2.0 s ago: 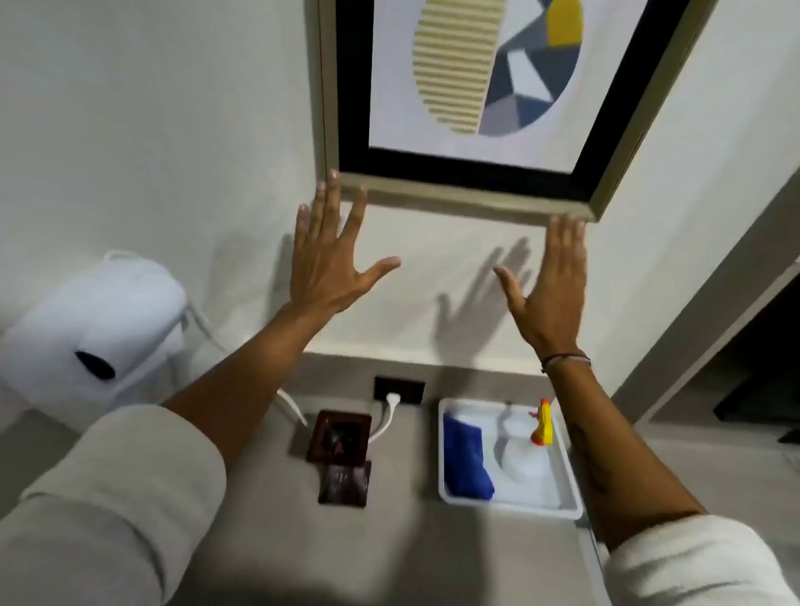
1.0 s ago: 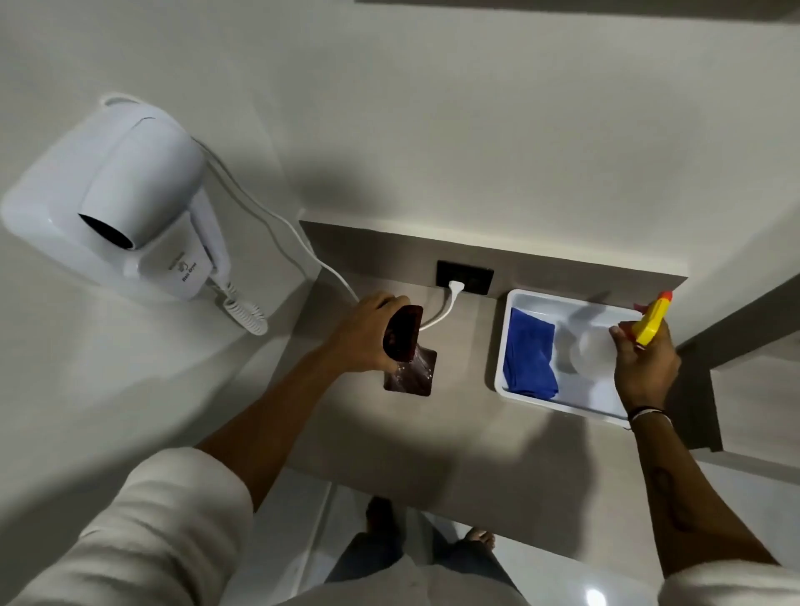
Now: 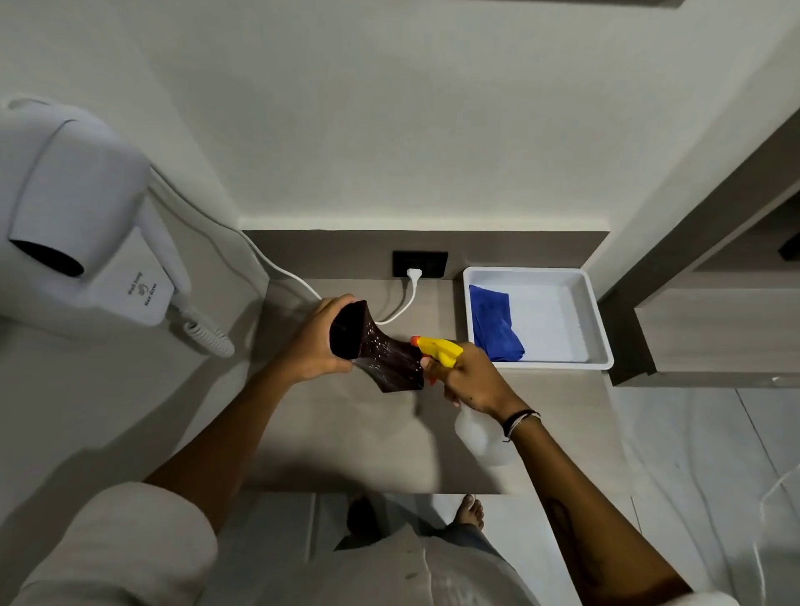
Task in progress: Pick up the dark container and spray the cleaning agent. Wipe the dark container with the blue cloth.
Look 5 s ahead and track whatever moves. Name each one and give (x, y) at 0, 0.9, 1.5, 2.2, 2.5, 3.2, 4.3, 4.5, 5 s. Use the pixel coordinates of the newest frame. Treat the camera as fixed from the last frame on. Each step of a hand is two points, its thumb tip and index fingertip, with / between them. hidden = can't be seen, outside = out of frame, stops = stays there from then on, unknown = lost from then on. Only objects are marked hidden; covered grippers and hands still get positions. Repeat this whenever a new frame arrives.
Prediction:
dark red vase-shaped container: (378, 350) (381, 360) (381, 359) (380, 344) (378, 346) (378, 354) (380, 356) (387, 353) (398, 348)
spray bottle with yellow trigger head: (471, 404) (475, 404) (488, 398) (465, 389) (456, 385) (476, 398) (531, 370) (560, 315) (550, 304)
left hand: (351, 371)/(355, 303) (372, 383)/(350, 321) (368, 357)/(344, 335) (375, 379)/(344, 309) (359, 376)/(349, 318) (364, 342)/(348, 327) (368, 385)/(367, 317) (383, 382)/(375, 313) (395, 386)/(383, 320)
right hand: (425, 358)/(417, 334) (425, 362)/(415, 339) (437, 353)/(435, 343) (417, 357)/(417, 356) (406, 355)/(397, 334) (428, 362)/(434, 361) (507, 327)/(507, 322) (550, 279)/(556, 268) (554, 284)/(579, 263)

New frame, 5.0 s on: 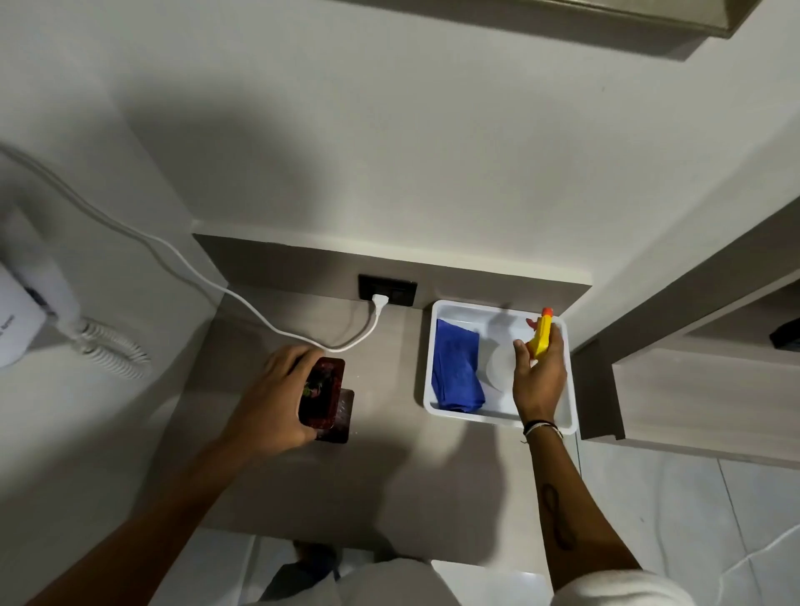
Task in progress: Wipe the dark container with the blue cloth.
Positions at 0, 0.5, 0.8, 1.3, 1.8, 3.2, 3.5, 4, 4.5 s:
dark red vase-shaped container: (326, 399) (328, 399) (329, 398) (323, 406) (340, 425) (331, 427) (339, 420) (327, 416) (319, 418)
blue cloth: (456, 367) (456, 367) (456, 367) (462, 370) (363, 511) (395, 468) (398, 452) (375, 427) (365, 419)
left hand: (322, 436)/(323, 357) (330, 431)/(324, 348) (336, 426)/(324, 347) (309, 430)/(312, 357) (308, 452)/(317, 372) (315, 410)/(303, 381) (303, 478)/(311, 370) (294, 450)/(299, 398) (286, 457)/(291, 389)
right hand: (520, 339)/(551, 318) (436, 369)/(448, 329) (435, 373)/(444, 333) (478, 379)/(481, 339) (367, 529)/(394, 475) (402, 473)/(410, 420) (407, 457)/(415, 411) (372, 469)/(368, 407) (362, 463)/(368, 402)

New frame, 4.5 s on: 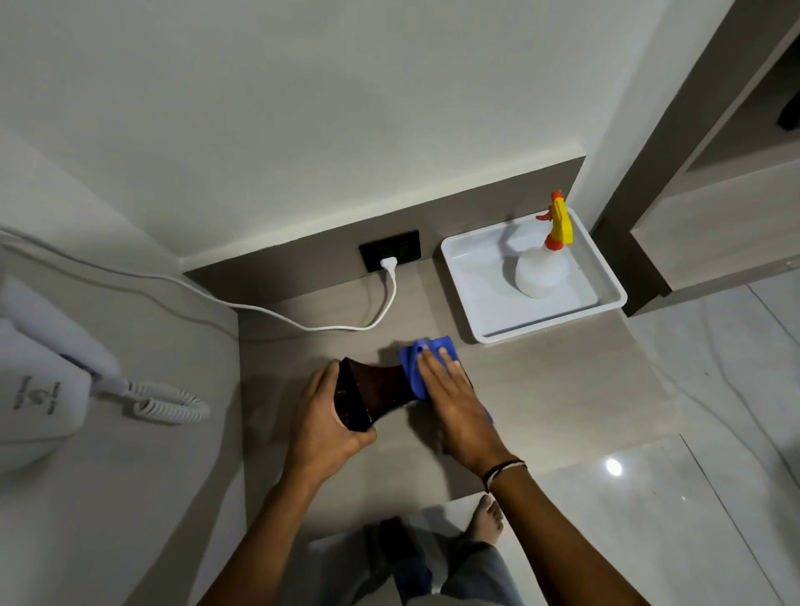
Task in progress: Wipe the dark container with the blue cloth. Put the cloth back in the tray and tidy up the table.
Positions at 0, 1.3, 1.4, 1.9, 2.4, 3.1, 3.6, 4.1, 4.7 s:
dark red vase-shaped container: (388, 386) (409, 388) (407, 386) (405, 384) (399, 381) (393, 383) (400, 385) (403, 386) (392, 383)
blue cloth: (430, 369) (380, 411) (376, 405) (390, 402) (403, 383) (458, 388) (360, 404) (369, 413) (503, 361)
left hand: (374, 433)/(348, 372) (373, 415)/(361, 383) (373, 414)/(361, 384) (371, 422)/(349, 378) (373, 423)/(348, 374) (389, 437)/(343, 352) (363, 416)/(348, 390) (363, 421)/(345, 385) (393, 421)/(355, 345)
right hand: (445, 411)/(426, 352) (389, 438)/(379, 367) (390, 435)/(370, 367) (401, 432)/(383, 367) (427, 419)/(397, 362) (467, 383)/(451, 346) (380, 442)/(354, 369) (379, 437)/(366, 366) (524, 355)/(510, 312)

